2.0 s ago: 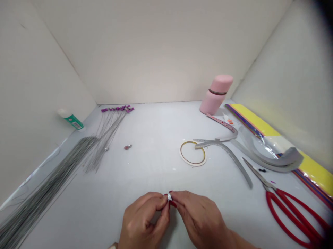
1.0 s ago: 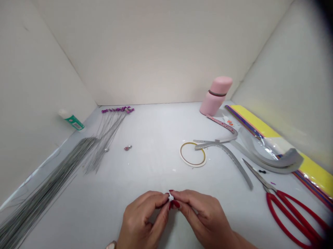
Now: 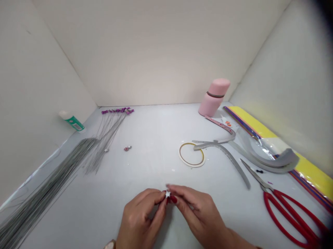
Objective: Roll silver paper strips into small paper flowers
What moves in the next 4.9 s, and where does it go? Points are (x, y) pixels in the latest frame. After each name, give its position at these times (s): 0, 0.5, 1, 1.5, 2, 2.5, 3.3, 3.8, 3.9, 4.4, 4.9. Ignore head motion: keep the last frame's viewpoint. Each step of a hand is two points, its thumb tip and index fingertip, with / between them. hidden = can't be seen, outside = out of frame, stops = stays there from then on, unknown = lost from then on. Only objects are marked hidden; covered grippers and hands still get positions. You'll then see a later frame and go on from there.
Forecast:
left hand: (163, 202)/(170, 200) (164, 201)/(172, 196) (165, 204)/(171, 199) (165, 205)/(171, 207) (166, 202)/(170, 203) (168, 205)/(173, 201) (165, 205)/(173, 206) (164, 205)/(172, 202) (164, 204)/(173, 203) (167, 205)/(172, 200) (164, 208)/(172, 205)
right hand: (177, 197)/(166, 190) (177, 197)/(168, 194) (177, 199)/(168, 194) (179, 202)/(168, 201) (178, 200)/(166, 191) (179, 198)/(169, 195) (179, 200)/(170, 198) (177, 202)/(168, 200) (178, 202)/(170, 201) (179, 199)/(170, 197) (180, 203)/(171, 203)

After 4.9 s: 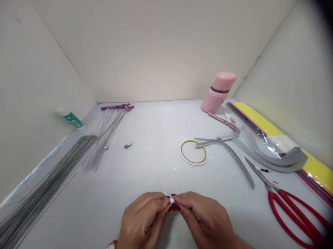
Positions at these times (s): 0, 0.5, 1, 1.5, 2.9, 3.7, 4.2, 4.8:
small silver paper star: (172, 201) (172, 196) (172, 199) (172, 199) (174, 198) (172, 197) (170, 196) (143, 169)
left hand: (165, 209)/(173, 207) (165, 201)/(173, 197) (165, 205)/(172, 204) (165, 204)/(173, 200) (167, 200)/(174, 200) (169, 208)/(175, 206) (167, 200)/(172, 196) (141, 182)/(141, 167)
right hand: (182, 205)/(172, 204) (179, 199)/(169, 195) (180, 203)/(171, 200) (181, 204)/(169, 194) (178, 202)/(171, 196) (175, 203)/(168, 197) (177, 205)/(169, 202) (171, 193)/(167, 190)

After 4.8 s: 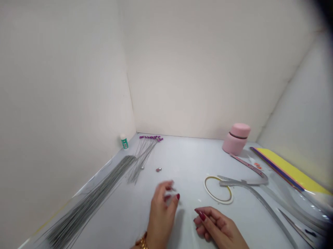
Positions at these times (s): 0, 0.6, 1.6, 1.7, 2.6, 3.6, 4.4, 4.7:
small silver paper star: (174, 190) (164, 159) stops
thin tape roll: (219, 190) (219, 190) (219, 190) (219, 190) (215, 192) (214, 159) stops
small bunch of silver paper strips: (255, 192) (255, 192) (255, 192) (255, 192) (255, 192) (247, 188) (209, 231) (209, 226)
left hand: (175, 197)/(175, 185) (192, 221)/(204, 206) (187, 222)/(192, 206) (187, 222)/(192, 208) (185, 221)/(192, 209) (185, 218)/(192, 208) (204, 216)/(202, 227) (205, 216)/(197, 226)
right hand: (200, 212)/(195, 214) (198, 212)/(197, 220) (200, 211)/(198, 220) (204, 210)/(202, 218) (219, 203)/(218, 206) (247, 190)/(245, 184) (201, 226)/(206, 235) (200, 224)/(204, 233)

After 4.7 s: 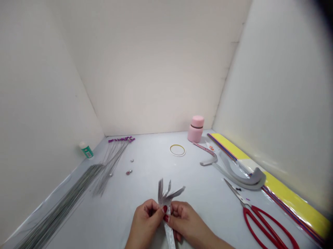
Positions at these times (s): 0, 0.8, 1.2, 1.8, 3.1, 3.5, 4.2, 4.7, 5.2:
small bunch of silver paper strips: (168, 214) (177, 195) (226, 169) (208, 168) (209, 174) stops
single silver paper strip: hidden (143, 192) (121, 189) (140, 197) (161, 205) (157, 200) (161, 205) (163, 204) (165, 211)
left hand: (167, 206)/(161, 217) (146, 191)/(148, 196) (122, 185)/(120, 188) (142, 190)/(141, 196) (156, 207)/(164, 202) (154, 205)/(158, 205) (155, 207)/(159, 209) (157, 209)/(161, 213) (161, 209)/(167, 213)
right hand: (162, 215)/(167, 221) (176, 194)/(178, 202) (215, 163)/(212, 173) (213, 171)/(212, 166) (167, 218)/(172, 229) (173, 219)/(171, 202) (170, 209)/(168, 201) (176, 201)/(172, 205) (171, 207)/(174, 208)

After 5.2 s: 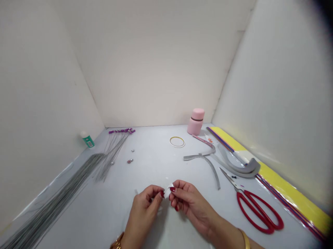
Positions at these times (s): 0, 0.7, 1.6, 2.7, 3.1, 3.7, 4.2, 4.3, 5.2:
single silver paper strip: (165, 193) (167, 195) (166, 206) (162, 199) (159, 195) (161, 196) (160, 196) (160, 196) (175, 205)
left hand: (162, 192)/(167, 195) (174, 200)/(173, 200) (167, 192)/(163, 201) (159, 186)/(160, 193) (155, 184)/(155, 191) (159, 186)/(160, 193) (160, 188)/(160, 195) (159, 188)/(160, 195) (170, 205)/(174, 214)
right hand: (171, 189)/(173, 190) (168, 188)/(173, 192) (165, 196)/(166, 206) (167, 199)/(162, 193) (171, 213)/(158, 213) (167, 194)/(168, 213) (161, 199)/(164, 215) (161, 200)/(163, 215) (176, 180)/(176, 186)

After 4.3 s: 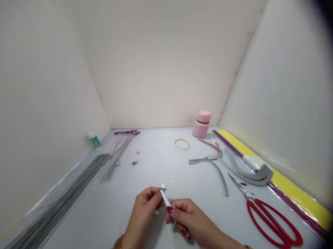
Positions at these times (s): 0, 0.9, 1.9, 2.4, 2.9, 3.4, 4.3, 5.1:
single silver paper strip: (166, 200) (181, 210) (184, 190) (177, 192) (173, 181) (178, 188) (176, 188) (175, 187)
left hand: (165, 192)/(165, 199) (176, 210)/(180, 220) (177, 211)/(179, 225) (175, 209)/(179, 218) (175, 207)/(178, 216) (179, 206)/(179, 216) (178, 206)/(176, 209) (174, 211)/(175, 212)
right hand: (167, 205)/(169, 221) (182, 184)/(182, 190) (179, 186)/(176, 194) (175, 194)/(178, 207) (174, 194)/(179, 205) (175, 195)/(180, 206) (175, 196)/(177, 208) (175, 192)/(177, 204)

